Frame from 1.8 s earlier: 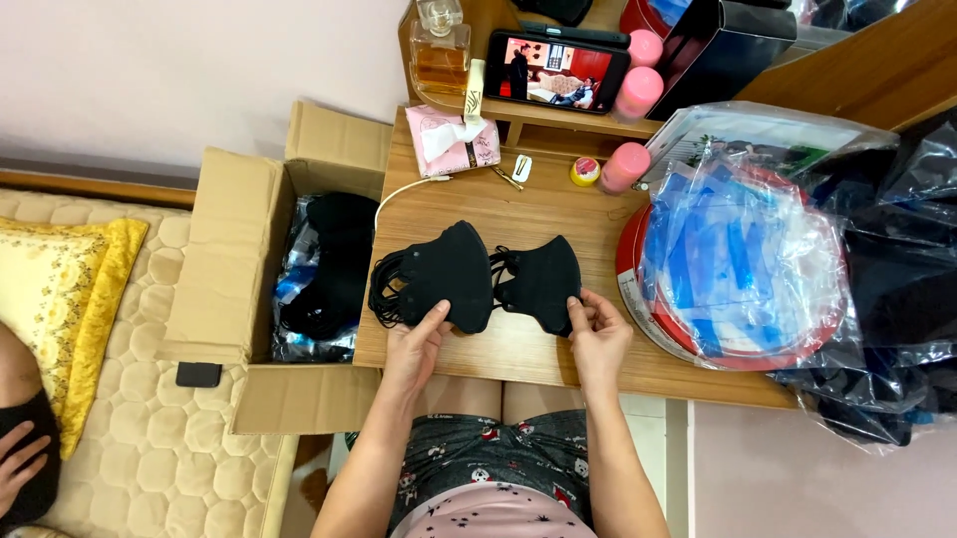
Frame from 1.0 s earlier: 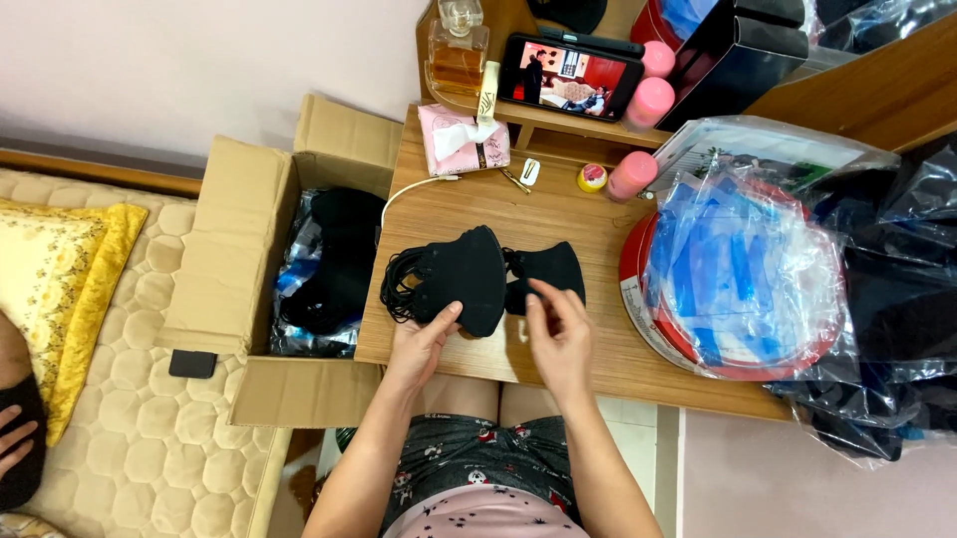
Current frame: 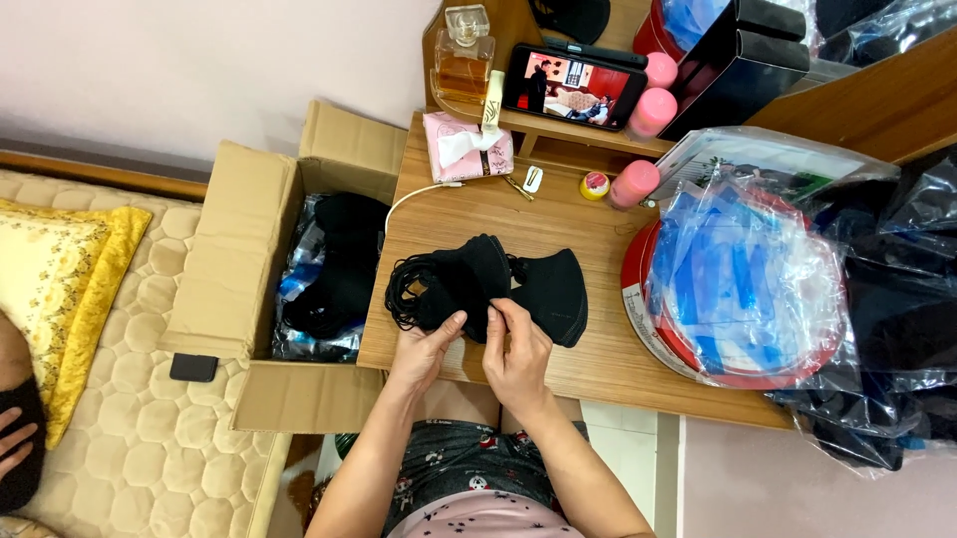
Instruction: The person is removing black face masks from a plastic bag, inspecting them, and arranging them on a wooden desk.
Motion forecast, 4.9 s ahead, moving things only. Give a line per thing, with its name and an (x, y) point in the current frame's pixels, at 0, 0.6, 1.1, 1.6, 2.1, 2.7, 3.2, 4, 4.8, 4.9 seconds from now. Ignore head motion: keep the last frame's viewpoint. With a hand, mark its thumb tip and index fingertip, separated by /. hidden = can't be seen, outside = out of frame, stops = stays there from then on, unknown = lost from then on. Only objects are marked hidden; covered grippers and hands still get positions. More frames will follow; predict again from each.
black face mask: (474, 279) (573, 278) (555, 286) (555, 288) (557, 287) (557, 287) (557, 287) (557, 287) hidden hidden
black face mask: hidden hidden hidden hidden (465, 285) (464, 284) (469, 284) (481, 280) (558, 288) (564, 284)
right hand: (495, 311)/(492, 302) (600, 293)/(601, 291) (587, 296)/(586, 296) (583, 298)/(590, 294) (581, 297)/(597, 287) (504, 302)/(512, 274) (499, 304)/(512, 275) (497, 318)/(501, 316) (584, 308)/(593, 307) (589, 304)/(596, 304)

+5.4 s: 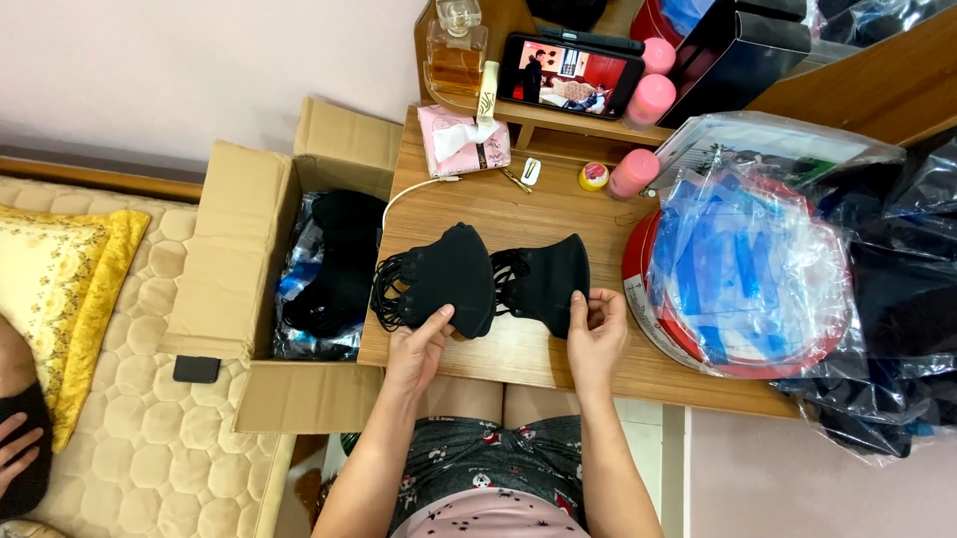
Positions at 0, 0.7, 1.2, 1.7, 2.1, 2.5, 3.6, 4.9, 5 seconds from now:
black face mask: hidden hidden (462, 282) (464, 281) (472, 276) (471, 276) (563, 278) (554, 277) (554, 277)
left hand: (454, 307)/(441, 300) (461, 310)/(447, 293) (466, 307)/(451, 280) (468, 307)/(450, 279) (468, 307)/(452, 278) (469, 309)/(452, 279) (455, 307)/(443, 295) (466, 307)/(449, 280) (467, 307)/(450, 280)
right hand: (581, 295)/(588, 297) (579, 297)/(590, 290) (563, 297)/(567, 286) (495, 293)/(511, 259) (491, 302)/(489, 285) (490, 313)/(490, 304) (589, 286)/(589, 287) (550, 294)/(556, 275) (527, 296)/(529, 279)

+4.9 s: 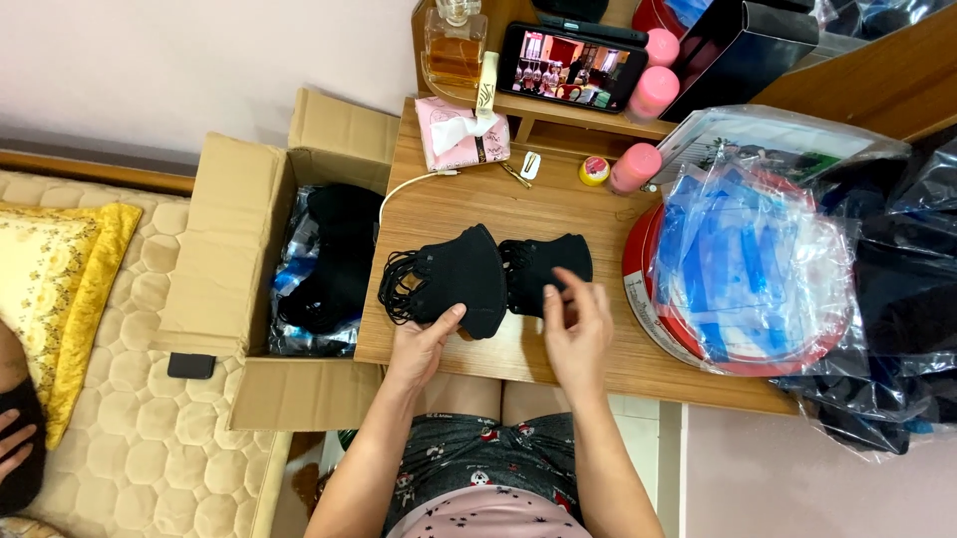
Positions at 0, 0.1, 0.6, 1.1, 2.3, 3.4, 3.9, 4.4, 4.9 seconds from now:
black face mask: hidden (458, 280) (457, 281) (475, 277) (561, 281) (557, 283) (573, 284) stops
right hand: (550, 291)/(557, 273) (526, 294)/(528, 276) (491, 294)/(504, 259) (494, 298)/(501, 293) (591, 286)/(588, 285) (590, 292)/(595, 286) (540, 302)/(538, 287) (498, 308)/(516, 272) (502, 312)/(500, 303)

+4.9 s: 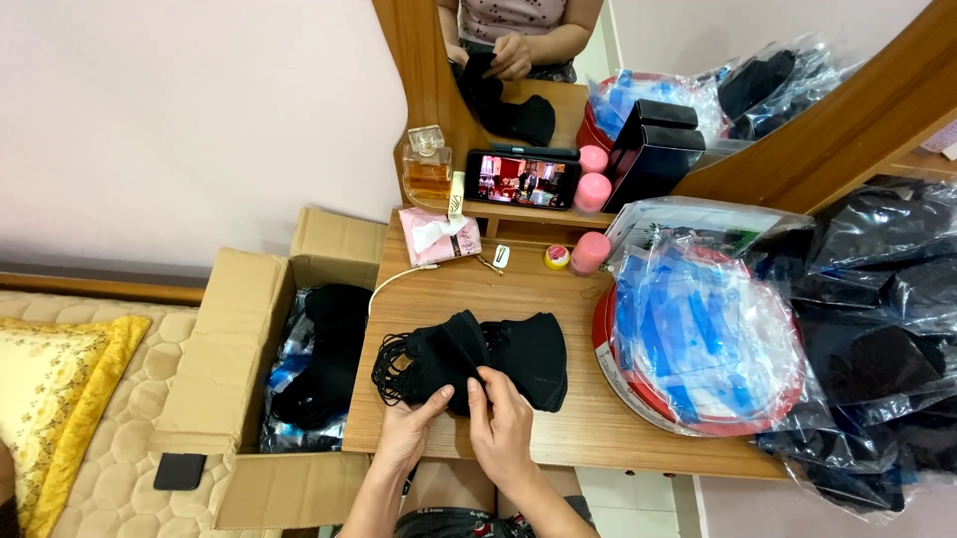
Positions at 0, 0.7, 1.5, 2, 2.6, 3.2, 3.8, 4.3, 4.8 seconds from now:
black face mask: (455, 354) (532, 344) (526, 354) stops
left hand: (449, 392)/(437, 364) (443, 393)/(438, 368) (444, 395)/(430, 403) (446, 394)/(437, 395) (448, 395)/(445, 373) stops
right hand: (475, 385)/(474, 378) (566, 359)/(569, 351) (557, 362)/(563, 346) (555, 363)/(560, 344) (473, 388)/(488, 351) (471, 387)/(479, 371) (467, 379)/(475, 354) (465, 383)/(480, 362) (464, 386)/(462, 379)

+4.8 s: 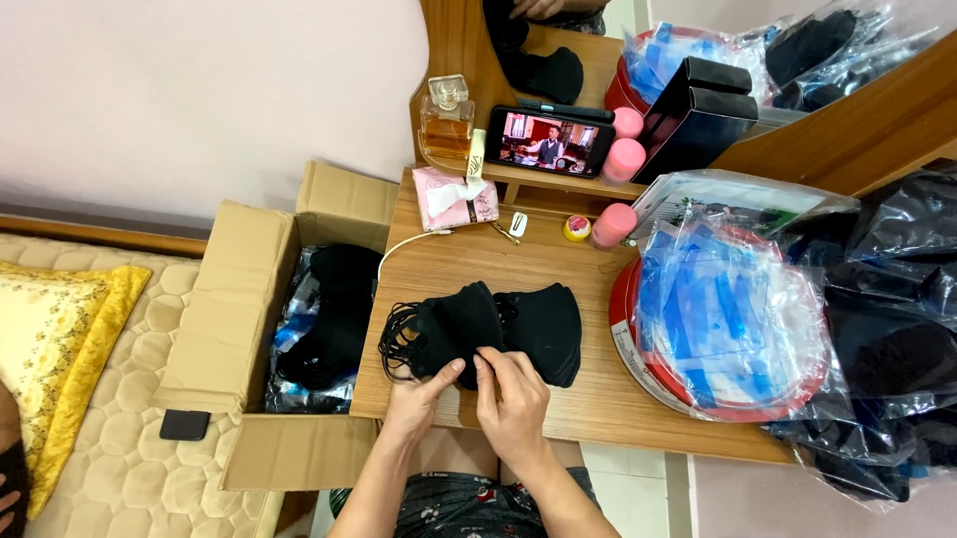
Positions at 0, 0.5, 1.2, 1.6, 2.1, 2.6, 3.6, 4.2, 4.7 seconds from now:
black face mask: (464, 324) (553, 330) (541, 324) (541, 327) (547, 318) (547, 318) hidden hidden hidden
black face mask: hidden hidden hidden hidden (459, 335) (463, 332) (552, 320) stops
right hand: (480, 359)/(479, 351) (583, 359)/(588, 357) (577, 335)/(577, 337) (571, 338)/(579, 337) (525, 342)/(527, 330) (495, 353)/(499, 343) (577, 337)/(582, 340) (569, 338)/(578, 334) (569, 338)/(574, 332)

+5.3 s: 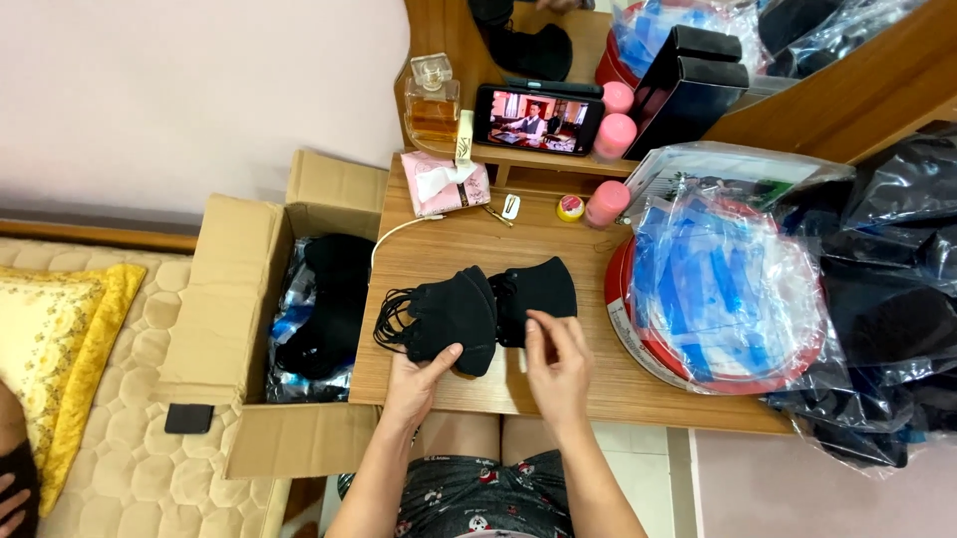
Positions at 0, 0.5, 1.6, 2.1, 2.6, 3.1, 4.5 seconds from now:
black face mask: (452, 320) (452, 313) (535, 312) (539, 306) (534, 307) stops
right hand: (533, 326)/(528, 315) (475, 339)/(492, 310) (564, 340)/(565, 344) (570, 311)/(574, 306) (561, 317)/(577, 304) (528, 326)/(534, 303) (485, 348)/(486, 335)

